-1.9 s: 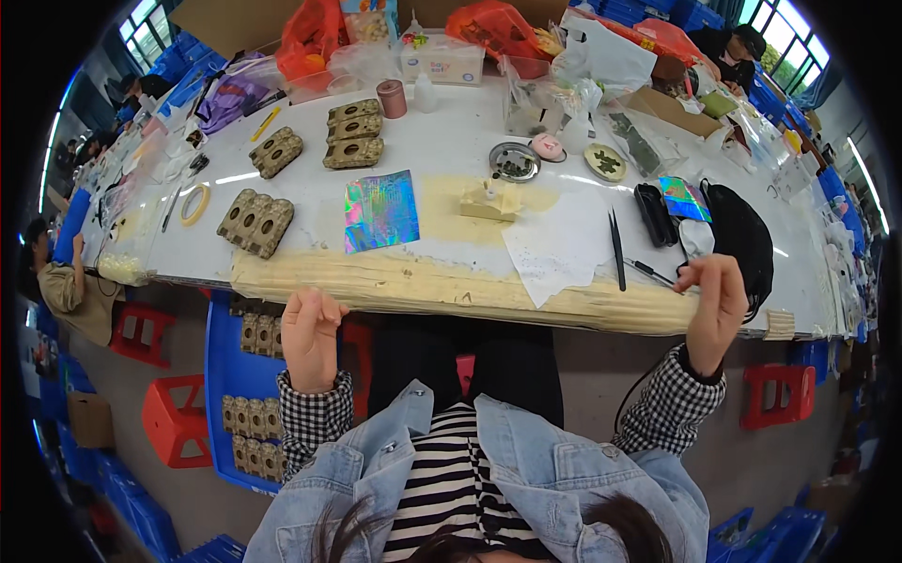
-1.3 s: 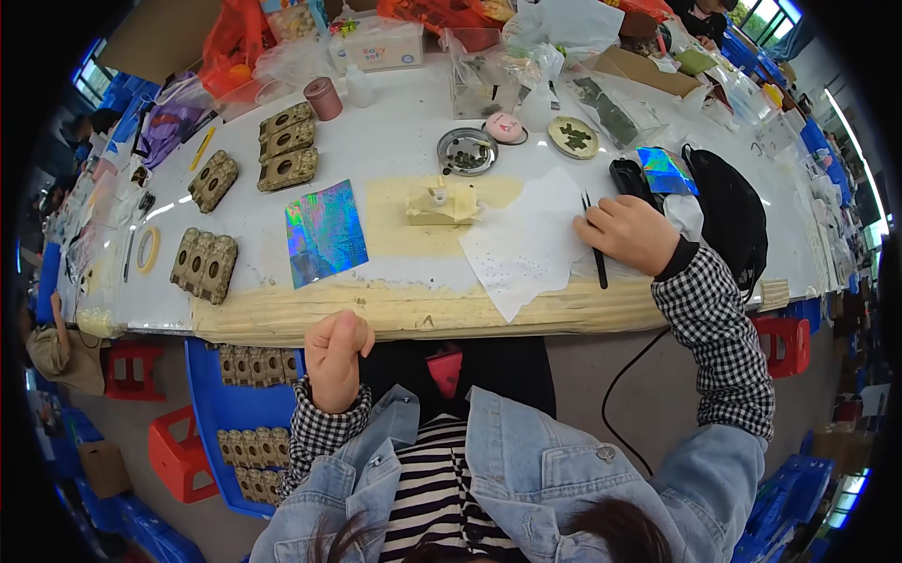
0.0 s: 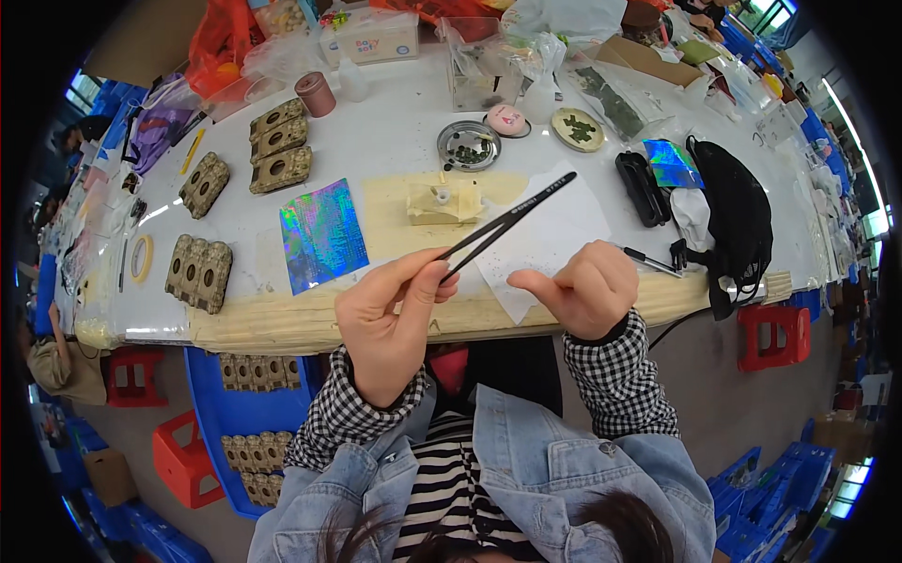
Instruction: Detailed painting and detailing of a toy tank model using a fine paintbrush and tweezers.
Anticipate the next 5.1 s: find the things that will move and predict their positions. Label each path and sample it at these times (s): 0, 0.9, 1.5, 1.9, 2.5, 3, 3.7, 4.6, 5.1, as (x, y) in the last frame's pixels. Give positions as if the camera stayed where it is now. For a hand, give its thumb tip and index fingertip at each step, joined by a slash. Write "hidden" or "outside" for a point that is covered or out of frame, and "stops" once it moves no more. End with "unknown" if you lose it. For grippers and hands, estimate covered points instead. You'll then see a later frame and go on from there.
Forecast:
black tweezers: (507, 222) (521, 235) (652, 247) (681, 261) (673, 261) (681, 263) (666, 272) (606, 289) (508, 307)
camouflage toy tank hull: (280, 172) (280, 172) (280, 172) (280, 172) (287, 164) (237, 249) (321, 259) (349, 286) (432, 309)
left hand: (436, 270)/(441, 250) (452, 281)/(463, 269) (431, 285)/(451, 300) (257, 214)/(249, 199) (283, 184)/(275, 168) (235, 280)/(237, 197) (256, 276)/(344, 214) (367, 310)/(368, 263) (444, 332)/(451, 285)
right hand: (508, 282)/(570, 290) (519, 305)/(561, 285) (671, 241)/(625, 226) (673, 220)/(655, 234) (671, 226)/(649, 245) (700, 241)/(648, 214) (672, 251)/(636, 239) (589, 270)/(577, 265) (457, 333)/(455, 271)

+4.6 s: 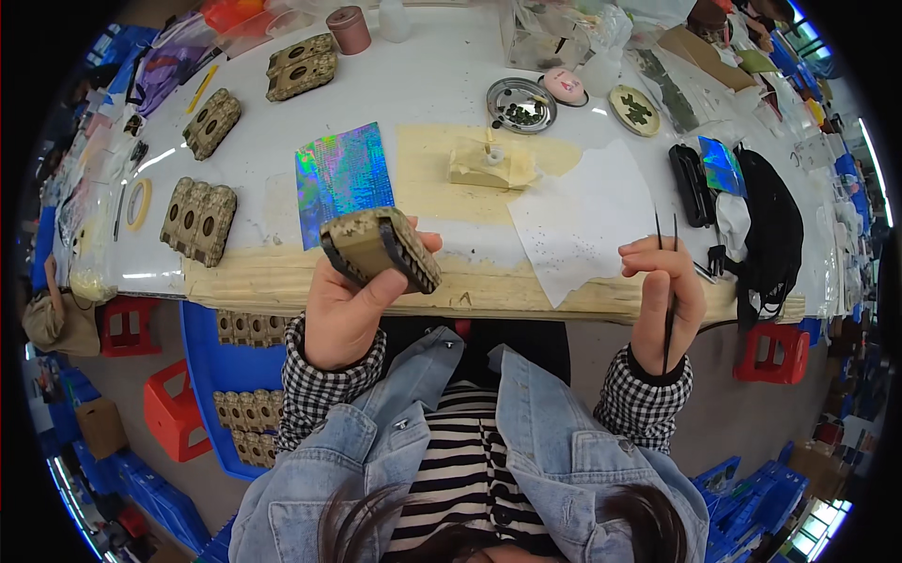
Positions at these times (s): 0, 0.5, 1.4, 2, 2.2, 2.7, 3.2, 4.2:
black tweezers: (668, 293) (566, 296) (595, 249) (533, 179) (545, 176) (592, 169) (612, 244) (565, 271)
camouflage toy tank hull: (381, 251) (478, 285) (425, 254) (427, 247) (428, 247) (439, 244) (451, 241) hidden
thin needle-tipped applicator: (489, 141) (489, 141) (489, 141) (495, 145) (497, 147) (526, 131) (531, 224) (487, 249)
left hand: (397, 279)/(402, 223) (482, 311)/(499, 260) (359, 246)/(427, 211) (366, 238)/(436, 204) (365, 236)/(437, 203) unknown
right hand: (650, 267)/(635, 258) (503, 316)/(516, 249) (534, 234)/(540, 208) (497, 155)/(508, 143) (507, 145)/(519, 140) (543, 128)/(549, 123) (558, 215)/(554, 203) (503, 249)/(508, 239)

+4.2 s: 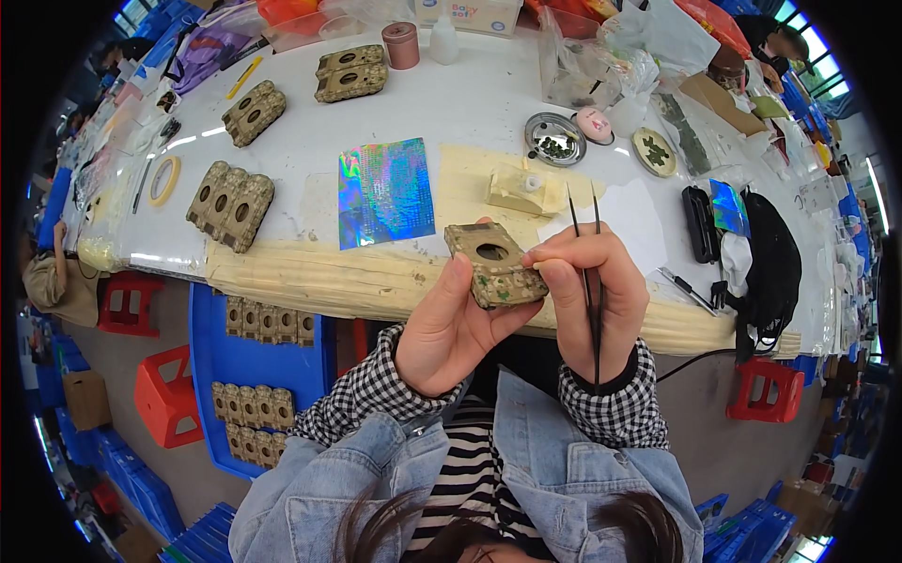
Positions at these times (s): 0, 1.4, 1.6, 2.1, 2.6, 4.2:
black tweezers: (592, 289) (658, 246) (672, 289) (638, 316) (661, 285) (656, 286)
camouflage toy tank hull: hidden (465, 277) (479, 277) (492, 273) (495, 276) hidden
thin needle-tipped applicator: (524, 265) (545, 179) stops
right hand: (539, 265)/(545, 257) (653, 203)/(628, 172) (671, 263)/(660, 227) (613, 297)/(621, 277) (633, 273)/(623, 270) (624, 273)/(619, 269)

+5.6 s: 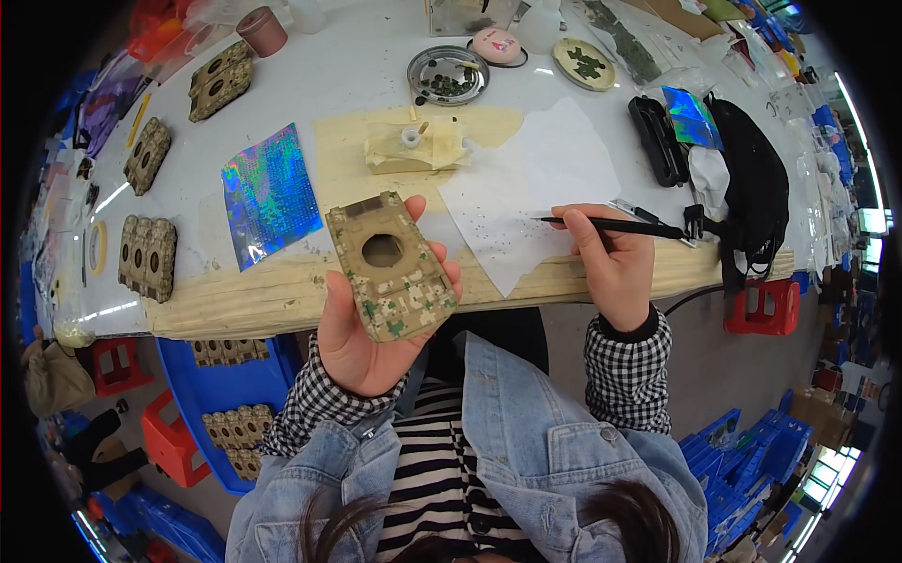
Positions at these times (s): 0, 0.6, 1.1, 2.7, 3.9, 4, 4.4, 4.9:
black tweezers: (612, 225) (620, 224) (571, 277) hidden (545, 288) (544, 287) (547, 290) (557, 253)
camouflage toy tank hull: (390, 266) (428, 281) (420, 268) hidden hidden hidden (404, 268) (411, 268)
left hand: (303, 273)/(414, 206) (368, 267)/(447, 218) (356, 261)/(438, 218) unknown
right hand: (568, 217)/(561, 212) (577, 211)/(567, 207) (504, 285)/(486, 270) unknown

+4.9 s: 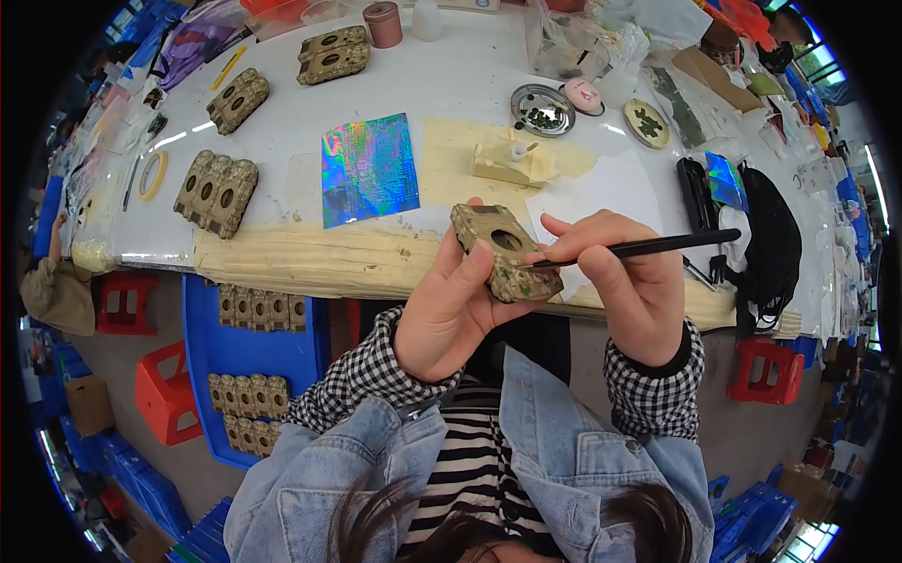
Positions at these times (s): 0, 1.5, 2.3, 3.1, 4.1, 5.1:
black tweezers: (637, 248) (627, 263) (620, 268) (619, 279) (658, 260) (603, 213)
camouflage toy tank hull: (505, 253) (515, 266) (511, 266) (510, 266) (517, 259) (517, 280)
left hand: (477, 239)/(500, 206) (508, 281)/(509, 217) (506, 284)/(510, 215) (506, 284)/(511, 217) (479, 225)/(497, 190) (501, 254)/(510, 275)
right hand: (575, 255)/(556, 252) (551, 286)/(550, 274) (540, 293)/(542, 279) (540, 298)/(539, 286) (624, 255)/(592, 243) (582, 213)/(550, 226)

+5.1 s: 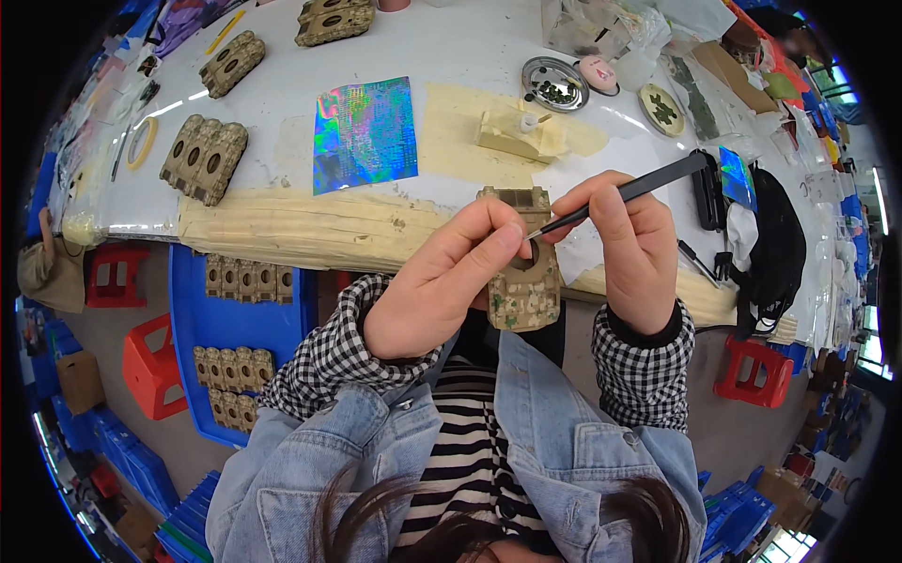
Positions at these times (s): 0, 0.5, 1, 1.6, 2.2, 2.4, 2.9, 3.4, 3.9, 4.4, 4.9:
black tweezers: (620, 194) (635, 212) (632, 235) (630, 233) (631, 228) (640, 249) (628, 288) (625, 292) (622, 301) (615, 311) (605, 318)
camouflage toy tank hull: (520, 259) (514, 250) (510, 245) (509, 246) (510, 245) (511, 243) (513, 235) stops
left hand: (505, 230)/(513, 254) (500, 225)/(513, 242) (504, 225)/(522, 236) (505, 225)/(524, 239) (500, 220)/(524, 233) (490, 211)/(527, 194) (490, 250)/(511, 170) (489, 251)/(512, 171) (491, 250)/(513, 173) (497, 262)/(517, 172) (492, 266)/(515, 171)
right hand: (598, 193)/(561, 204) (606, 208)/(573, 204) (610, 222)/(566, 215) (598, 221)/(564, 214) (607, 216)/(566, 214) (613, 239)/(576, 227) (575, 283)/(557, 266) (568, 287)/(553, 266) (560, 298)/(548, 266) (547, 308)/(544, 271) (533, 316)/(533, 277)

